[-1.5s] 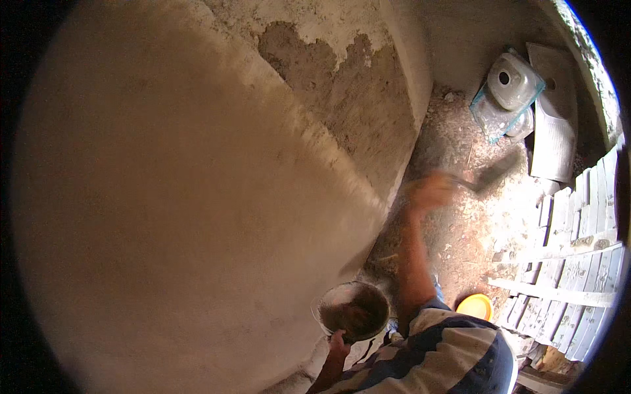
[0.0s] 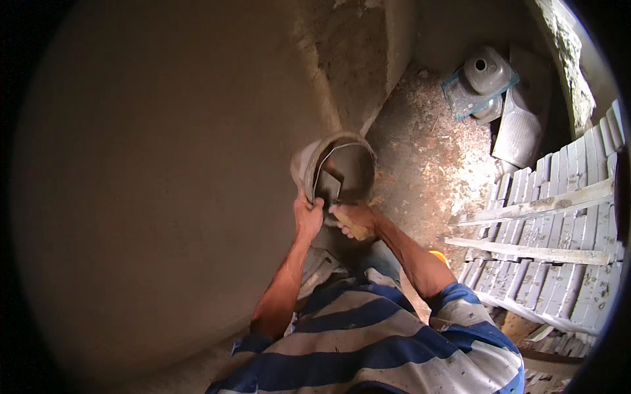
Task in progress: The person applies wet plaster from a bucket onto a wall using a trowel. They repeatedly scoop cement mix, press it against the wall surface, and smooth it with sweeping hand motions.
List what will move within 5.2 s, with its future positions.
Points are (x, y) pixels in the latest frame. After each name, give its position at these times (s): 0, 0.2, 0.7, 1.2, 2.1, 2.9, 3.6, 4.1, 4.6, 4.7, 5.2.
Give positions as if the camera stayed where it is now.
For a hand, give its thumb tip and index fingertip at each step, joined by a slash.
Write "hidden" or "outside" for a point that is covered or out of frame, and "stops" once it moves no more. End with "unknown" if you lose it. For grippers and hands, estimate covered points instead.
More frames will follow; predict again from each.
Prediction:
trowel with wooden handle: (335, 205) (343, 186) (433, 108) (321, 95) outside (447, 297) (321, 373) outside outside (361, 393) (371, 388)
cement-coated orange bucket: (335, 172) (334, 173) (300, 242) (292, 287) (307, 246) (313, 234) (382, 255) (442, 336) outside outside (440, 377)
left hand: (318, 200)/(312, 183) (319, 189)/(312, 177) (294, 247)/(290, 249) (308, 298)/(294, 293) (322, 259)/(312, 256) (302, 248)/(301, 245) (379, 279)/(378, 272) (433, 381)/(439, 370) outside outside (381, 287)/(380, 272)
right hand: (338, 208)/(332, 214) (355, 193)/(340, 198) (398, 107)/(400, 110) (310, 95)/(309, 96) outside (436, 305)/(433, 308) (313, 372)/(315, 371) outside (334, 388)/(337, 389) (332, 381)/(331, 380) (370, 391)/(367, 388)

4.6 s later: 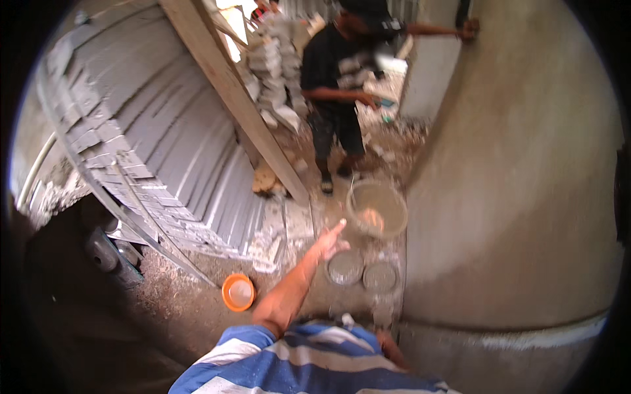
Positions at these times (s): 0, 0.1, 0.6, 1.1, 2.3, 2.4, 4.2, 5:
trowel with wooden handle: (360, 314) (357, 313) (347, 307) (335, 284) (307, 300) (303, 301) (203, 329) (209, 318)
cement-coated orange bucket: (377, 209) (370, 228) (330, 230) stops
gray bucket of wet plaster: (345, 267) (345, 267) (345, 267) (345, 267) (305, 292) (300, 295) (196, 329) (196, 329)
left hand: (342, 222)/(339, 224) (318, 261)/(311, 253) (218, 366)/(213, 368) (294, 366)/(285, 378) (284, 378)/(285, 388) (279, 378)/(283, 388) unknown
right hand: (372, 335)/(376, 329) (362, 345)/(365, 344) (349, 306)/(349, 310) (331, 290)/(336, 290) (308, 299)/(314, 298) (304, 302)/(309, 300) (207, 329)/(207, 327) (213, 324)/(215, 321)

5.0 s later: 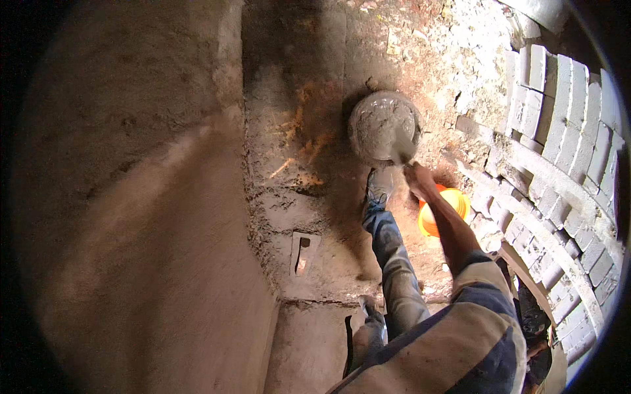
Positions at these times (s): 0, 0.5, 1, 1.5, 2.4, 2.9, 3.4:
trowel with wooden handle: (404, 155) (373, 151) (399, 166) hidden (404, 168) (379, 151) (391, 161)
right hand: (397, 172)/(401, 170) (371, 161)/(373, 168) (386, 193)/(385, 187) (601, 258)/(599, 245) (407, 189)/(413, 188) (374, 156)/(378, 155) (389, 190)/(391, 188)

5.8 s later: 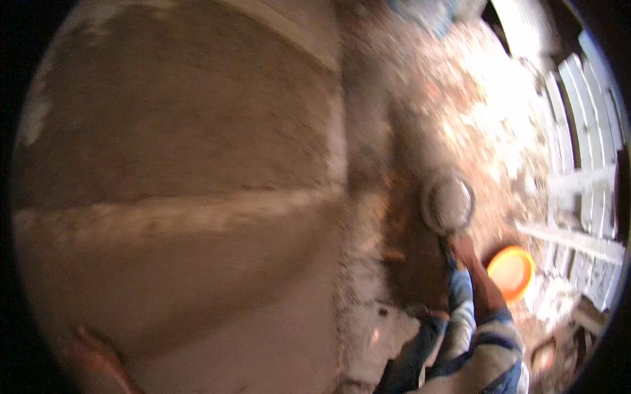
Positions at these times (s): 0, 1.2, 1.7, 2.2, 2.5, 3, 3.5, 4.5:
trowel with wooden handle: (451, 217) (263, 61) outside outside (262, 72) (184, 35) (135, 70) (293, 133)
right hand: (449, 239)/(450, 237) (266, 70)/(271, 73) outside/(174, 1) outside (259, 97)/(266, 94) (175, 51)/(192, 58) (134, 85)/(139, 97) (296, 157)/(297, 161)

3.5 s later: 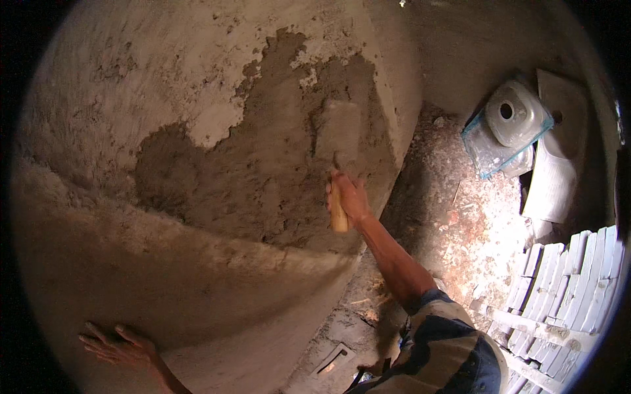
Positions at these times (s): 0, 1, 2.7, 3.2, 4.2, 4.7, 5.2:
trowel with wooden handle: (337, 156) (381, 238) (425, 303) (543, 312) (437, 316) (417, 312) (420, 301)
right hand: (337, 174)/(328, 178) (377, 254)/(373, 254) (416, 318)/(418, 318) (507, 300)/(508, 292) (433, 325)/(437, 326) (416, 314)/(418, 315) (416, 315)/(417, 311)

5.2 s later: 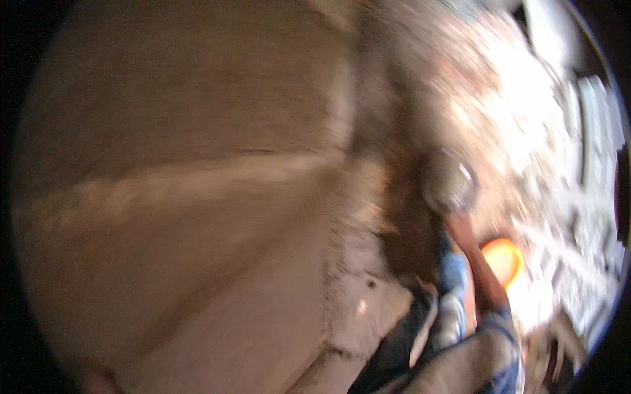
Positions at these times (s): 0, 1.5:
trowel with wooden handle: (450, 200) (27, 220)
right hand: (449, 223)/(449, 217) (25, 237)/(33, 220)

